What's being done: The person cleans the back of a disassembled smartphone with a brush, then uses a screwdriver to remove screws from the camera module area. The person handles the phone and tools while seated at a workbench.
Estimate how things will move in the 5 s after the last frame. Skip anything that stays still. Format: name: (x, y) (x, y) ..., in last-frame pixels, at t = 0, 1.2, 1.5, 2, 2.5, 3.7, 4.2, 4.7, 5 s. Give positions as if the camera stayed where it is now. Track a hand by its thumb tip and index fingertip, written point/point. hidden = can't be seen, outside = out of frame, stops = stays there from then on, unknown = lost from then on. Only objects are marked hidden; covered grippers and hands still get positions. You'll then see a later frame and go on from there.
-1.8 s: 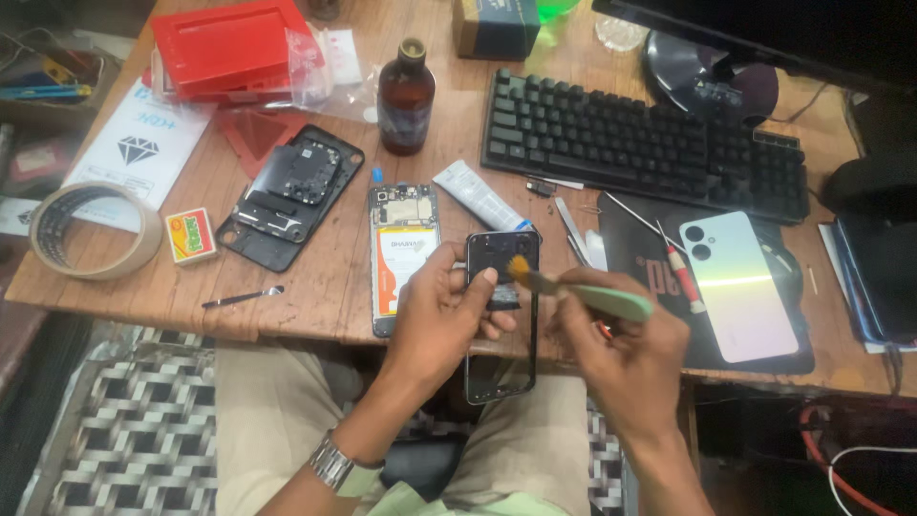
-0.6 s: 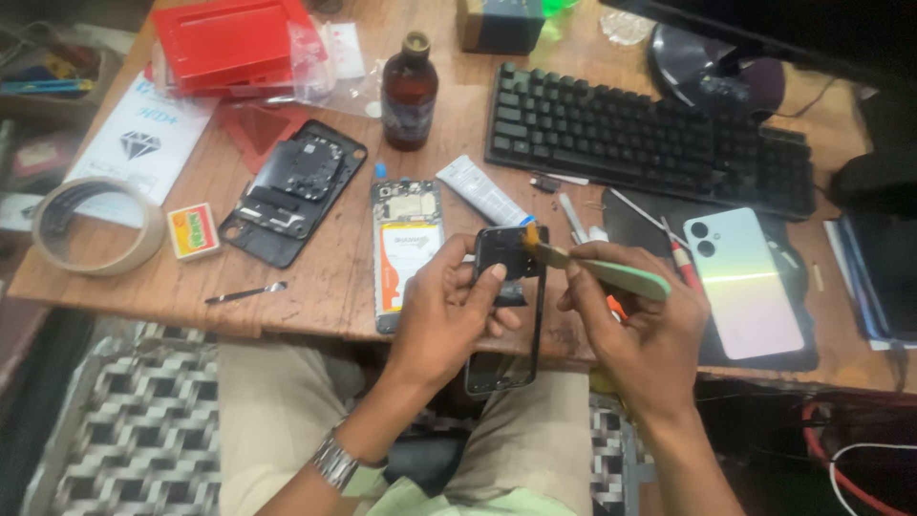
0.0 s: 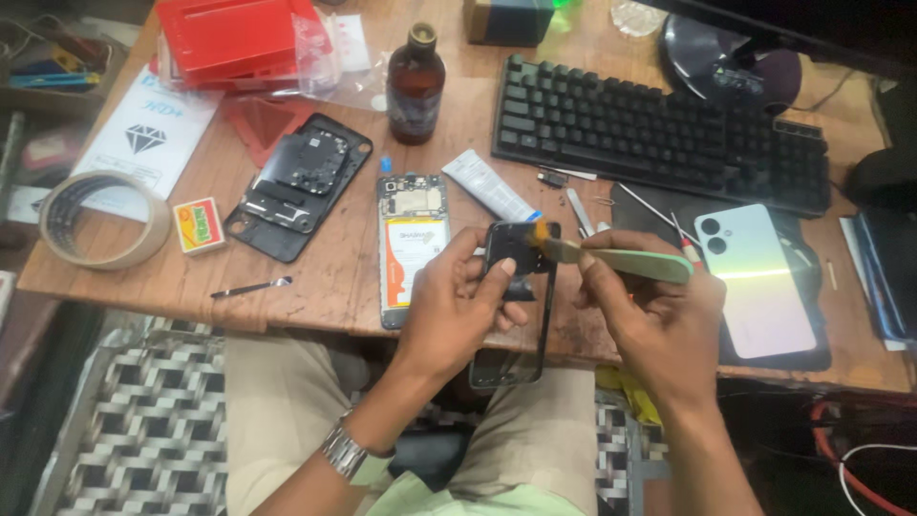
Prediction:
green-handled brush: (613, 258) (734, 239) (690, 242) (647, 243) stops
phone mid-frame with camera rings: (513, 304) (509, 294) (511, 292) (541, 293) (566, 295) (500, 265) (499, 268) (491, 264) (492, 256)
phone body with screen: (414, 251) (414, 251) (414, 251) (414, 251) (414, 251) (415, 276) (415, 290) (444, 279) (459, 270)
white and orange phone battery: (414, 258) (414, 258) (414, 258) (414, 258) (414, 258) (416, 288) (415, 302) (443, 293) (457, 276)
left hand: (509, 267)/(512, 246) (495, 251)/(496, 239) (488, 249)/(490, 235) (508, 247)/(516, 235) (410, 299)/(393, 284) (395, 347)/(364, 305) (414, 350)/(367, 315) (449, 349)/(411, 266) (458, 282)/(450, 239)
right hand: (587, 264)/(587, 245) (711, 237)/(708, 233) (679, 247)/(711, 219) (620, 298)/(530, 307) (622, 301)/(568, 258) (514, 279)/(509, 240) (502, 299)/(511, 247) (489, 311)/(486, 268) (491, 300)/(503, 253)

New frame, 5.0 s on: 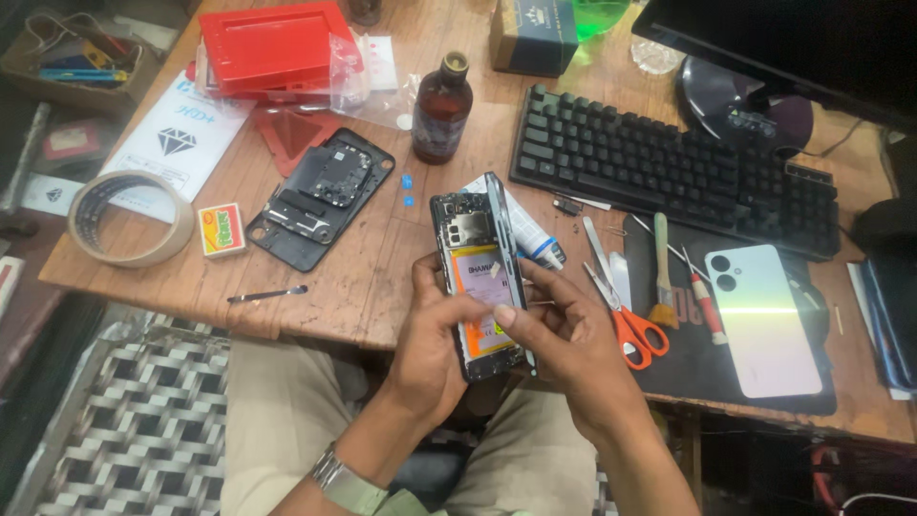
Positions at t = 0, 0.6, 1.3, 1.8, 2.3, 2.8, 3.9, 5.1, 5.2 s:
phone mid-frame with camera rings: (509, 272) (512, 262) (485, 273) (484, 275) (518, 301) (524, 314) (509, 308) (495, 281) (492, 283)
phone body with screen: (477, 284) (471, 277) (466, 281) (467, 281) (503, 304) (505, 318) (491, 313) (483, 291) (480, 292)
white and orange phone battery: (480, 292) (467, 290) (461, 295) (469, 308) hidden hidden hidden hidden hidden
left hand: (474, 296)/(468, 253) (423, 244)/(460, 212) (436, 244)/(459, 192) (443, 248)/(461, 192) (475, 219)/(485, 191) (472, 238)/(478, 224) (459, 240)/(478, 243) (474, 286)/(470, 259) (471, 283)/(468, 257)
right hand: (506, 316)/(518, 269) (496, 315)/(549, 243) (481, 332)/(488, 276) (471, 344)/(490, 266) (523, 353)/(532, 274) (538, 366)/(530, 293) (517, 362)/(516, 301) (524, 321)/(522, 288) (522, 323)/(519, 290)

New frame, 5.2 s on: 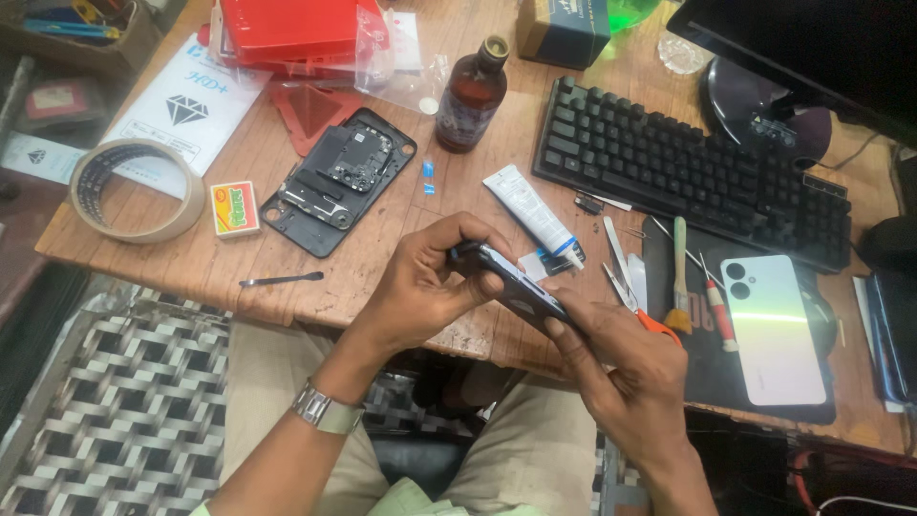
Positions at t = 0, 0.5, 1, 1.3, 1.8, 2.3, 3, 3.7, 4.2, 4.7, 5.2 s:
phone mid-frame with camera rings: (526, 282) (527, 280) (527, 283) (525, 271) (505, 292) (501, 306) (478, 282) (499, 267) (499, 272) (489, 269) (487, 286)
phone body with screen: (517, 292) (520, 289) (521, 292) (520, 277) (505, 295) (501, 309) (479, 284) (497, 284) (496, 289) (486, 283) (485, 297)
white and orange phone battery: hidden hidden hidden hidden (521, 310) (512, 336) (497, 300) (489, 268) (483, 246) (483, 246) (490, 258)
white glue tube: (533, 214) (533, 214) (533, 214) (533, 214) (533, 214) (533, 214) (533, 214) (533, 214) (533, 214) (533, 214) (523, 183)
left hand: (504, 282)/(501, 254) (520, 291)/(511, 263) (504, 276)/(498, 257) (496, 264)/(489, 189) (405, 233)/(486, 183) (424, 227)/(493, 190) (389, 197)/(437, 176) (446, 248)/(436, 230) (443, 265)/(436, 246) (431, 255)/(424, 235) (431, 268)/(424, 250)
right hand: (555, 325)/(553, 291) (554, 316)/(560, 278) (549, 316)/(559, 281) (552, 303)/(563, 276) (484, 356)/(483, 310) (484, 378)/(550, 295) (521, 367)/(524, 325) (572, 327)/(579, 295) (589, 314)/(601, 303) (593, 299)/(584, 293) (521, 288)/(490, 212)

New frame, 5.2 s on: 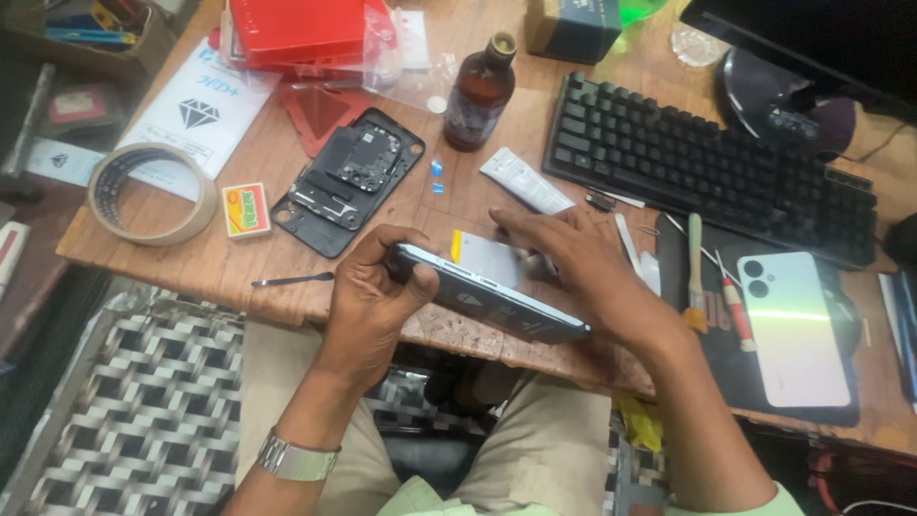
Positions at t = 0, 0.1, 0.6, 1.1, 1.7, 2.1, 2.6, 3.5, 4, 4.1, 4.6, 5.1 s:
phone mid-frame with camera rings: (491, 288) (487, 287) (481, 314) (467, 347) (474, 350) (495, 333) (522, 310) (482, 296) (478, 280) (489, 276) (528, 257) (496, 233)
phone body with screen: (489, 300) (484, 298) (480, 318) (469, 349) (474, 353) (495, 336) (520, 318) (483, 309) (482, 290) (494, 283) (528, 257) (494, 235)
white and orange phone battery: (493, 261) (491, 261) (499, 269) (495, 322) (503, 353) (517, 339) hidden hidden hidden hidden hidden hidden
white glue tube: (527, 183) (525, 183) (547, 190) stops
left hand: (434, 270)/(427, 251) (433, 270)/(426, 249) (428, 307)/(415, 278) (415, 344)/(399, 309) (418, 337)/(410, 296) (440, 316)/(427, 281) (486, 344)/(493, 286) (464, 328)/(463, 289) (444, 313)/(445, 272) (448, 308)/(452, 270) (482, 299)/(488, 260) (504, 285)/(490, 249)
right hand: (526, 289)/(494, 212) (529, 293)/(493, 217) (521, 291)/(514, 255) (547, 371)/(514, 327) (562, 406)/(518, 348) (546, 413)/(528, 340) (575, 341)/(564, 319) (589, 311)/(598, 292) (588, 294)/(604, 282) (595, 285)/(611, 276) (579, 260)/(594, 256) (522, 272)/(536, 248)

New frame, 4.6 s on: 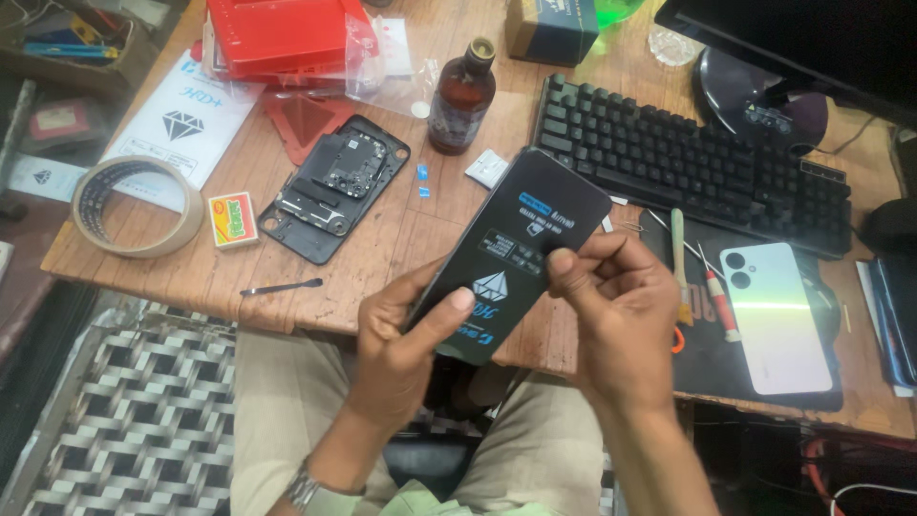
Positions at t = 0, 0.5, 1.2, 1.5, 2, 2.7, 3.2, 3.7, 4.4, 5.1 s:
phone mid-frame with camera rings: (509, 255) (477, 233) (438, 235) (437, 239) (439, 237) (434, 230) (507, 283) (508, 283) (481, 304) (470, 447)
phone body with screen: (509, 255) (475, 235) (431, 246) (431, 251) (432, 247) (429, 237) (507, 289) (506, 295) (476, 314) (458, 466)
left hand: (464, 297)/(471, 260) (487, 283)/(473, 249) (454, 277)/(433, 238) (464, 285)/(435, 241) (450, 272)/(432, 234) (450, 270)/(455, 236) (493, 307)/(489, 240) (509, 314)/(496, 287) (483, 313)/(482, 283) (457, 412)/(467, 411)
right hand: (557, 256)/(572, 252) (502, 269)/(516, 246) (505, 288)/(517, 265) (506, 289)/(518, 266) (497, 293)/(519, 253) (512, 291)/(527, 274) (559, 306)/(552, 264) (550, 316)/(575, 295) (503, 340)/(527, 319) (471, 467)/(484, 436)

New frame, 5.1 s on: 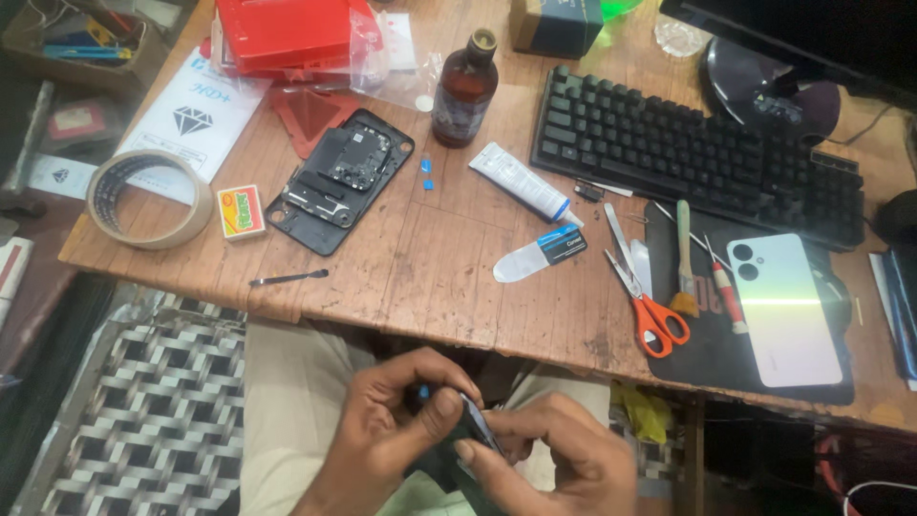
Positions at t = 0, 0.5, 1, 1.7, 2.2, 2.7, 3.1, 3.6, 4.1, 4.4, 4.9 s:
phone mid-frame with camera rings: (470, 433) (482, 428) (416, 414) (395, 440) (420, 433) (441, 428) (445, 429) (443, 426) (456, 439) (467, 448) (466, 430)
phone body with screen: (458, 451) (475, 447) (412, 418) (396, 443) (420, 436) (441, 431) (445, 431) (443, 429) (456, 442) (467, 450) (462, 431)
white and orange phone battery: hidden hidden (438, 388) (483, 418) (507, 422) (529, 409) (522, 427) (476, 452) (466, 467) (468, 480) hidden
left hand: (457, 397)/(467, 398) (468, 396)/(480, 390) (359, 332)/(373, 289) (326, 375)/(396, 320) (349, 363)/(391, 295) (443, 443)/(372, 291) (431, 372)/(402, 312) (405, 362)/(404, 315) (372, 359)/(427, 334) (399, 364)/(452, 350) (419, 366)/(448, 334)
right hand: (471, 452)/(484, 423) (485, 443)/(495, 416) (421, 446)/(439, 411) (572, 417)/(512, 369) (533, 438)/(501, 411) (546, 430)/(530, 397) (540, 454)/(523, 431) (479, 497)/(463, 455) outside/(456, 478) outside/(464, 478) (495, 501)/(493, 458)

